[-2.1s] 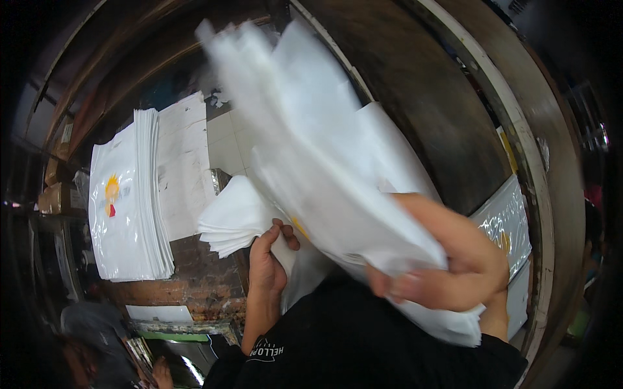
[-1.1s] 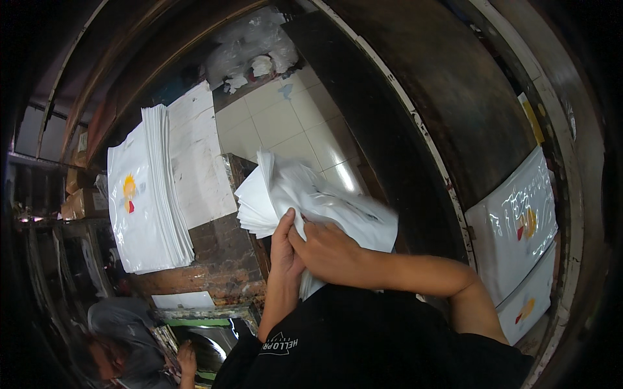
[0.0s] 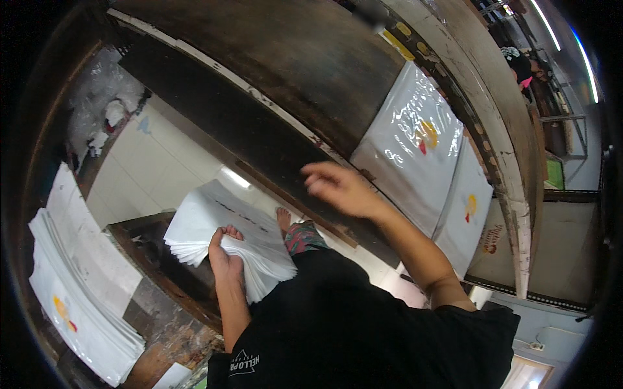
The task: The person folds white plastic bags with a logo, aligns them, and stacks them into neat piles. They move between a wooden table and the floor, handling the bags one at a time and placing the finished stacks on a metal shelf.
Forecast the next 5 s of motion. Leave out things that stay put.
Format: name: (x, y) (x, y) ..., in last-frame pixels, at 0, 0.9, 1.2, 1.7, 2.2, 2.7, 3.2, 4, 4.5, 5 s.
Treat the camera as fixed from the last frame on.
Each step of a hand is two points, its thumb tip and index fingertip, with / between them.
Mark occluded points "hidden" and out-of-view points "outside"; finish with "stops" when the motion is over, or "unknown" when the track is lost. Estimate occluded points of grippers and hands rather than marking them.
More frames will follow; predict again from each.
thick bundle of white logo bags: (229, 238) (279, 250) (281, 251) (274, 244) (279, 248) (282, 254) (278, 278) (312, 305) (299, 309) (284, 313)
batch of white logo bags: (414, 146) (414, 146) (409, 151) (409, 152) (401, 152) (404, 161) (442, 236) (329, 264) (281, 283) (296, 260)
left hand: (219, 227)/(222, 228) (272, 264)/(275, 263) (278, 263)/(280, 262) (279, 262)/(282, 261) (282, 261)/(284, 260) (282, 261)/(284, 263) (287, 278)/(287, 278) (293, 288)/(293, 279) (292, 293)/(295, 281) (298, 296)/(299, 293)
right hand: (313, 188)/(305, 170) (441, 102)/(443, 88) (443, 104)/(440, 97) (446, 107)/(442, 99) (445, 103)/(442, 102) (444, 133)/(443, 116) (484, 277)/(479, 235) (379, 347)/(345, 324) outside (330, 310)/(311, 287)

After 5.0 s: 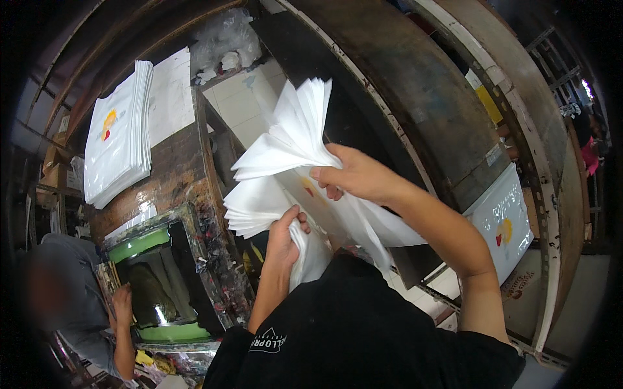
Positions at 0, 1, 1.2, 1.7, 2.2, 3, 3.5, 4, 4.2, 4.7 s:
thick bundle of white logo bags: (273, 219) (314, 209) (312, 222) (329, 228) (349, 249) (340, 256) stops
batch of white logo bags: (500, 224) (500, 224) (500, 224) (500, 224) (500, 224) (500, 224) (492, 234) (489, 230) stops
left hand: (296, 207)/(299, 209) (320, 207)/(322, 210) (324, 219)/(323, 223) (340, 233)/(338, 236) (352, 256)/(351, 258) (344, 265)/(344, 265) (350, 267)/(349, 268) (350, 268)/(350, 268) (348, 267)/(347, 268) (344, 267)/(344, 267)
right hand: (313, 174)/(310, 164) (345, 239)/(345, 213) (437, 195)/(436, 185) (539, 211)/(542, 206) (524, 204)/(524, 195) (527, 209)/(528, 201) (527, 208)/(529, 191) (527, 206)/(527, 190) (526, 205)/(527, 189) (528, 208)/(528, 201)

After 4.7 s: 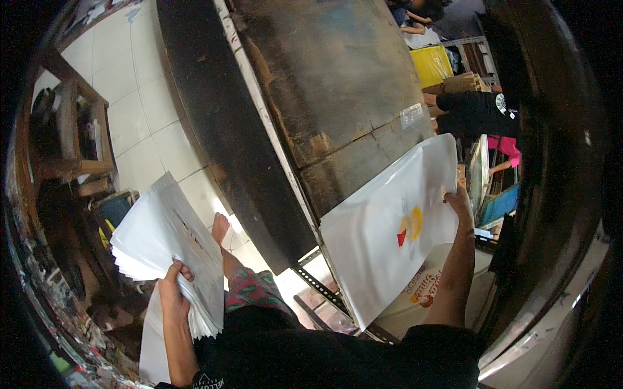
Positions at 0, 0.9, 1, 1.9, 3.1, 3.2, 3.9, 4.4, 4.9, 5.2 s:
thick bundle of white logo bags: (175, 245) (139, 224) (119, 222) (73, 88) hidden hidden hidden hidden hidden hidden
batch of white logo bags: (394, 226) (376, 341) (375, 357) hidden hidden hidden hidden hidden hidden hidden
left hand: (178, 262)/(180, 260) (169, 235)/(168, 232) (155, 234)/(155, 229) (61, 71)/(86, 66) unknown
right hand: (445, 193)/(446, 184) (420, 348)/(414, 316) (451, 375)/(447, 323) (63, 77)/(84, 60) unknown

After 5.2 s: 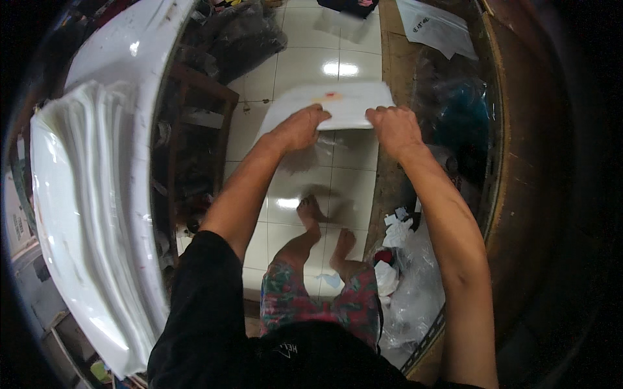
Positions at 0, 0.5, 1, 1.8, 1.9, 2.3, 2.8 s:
thick bundle of white logo bags: (326, 105) (333, 132) (327, 149) (325, 165) (326, 165) (320, 179) (308, 198)
left hand: (314, 134)/(328, 122) (311, 156)/(324, 146) (297, 179)/(299, 166) (295, 205)/(301, 201) (303, 200)/(308, 197) (291, 210)/(293, 211) (284, 234)/(284, 233)
right hand: (379, 123)/(376, 122) (359, 154)/(358, 154) (363, 180)/(361, 177) (342, 216)/(342, 213) (342, 216)/(342, 214) (340, 193)/(345, 180) (335, 158)/(336, 143)

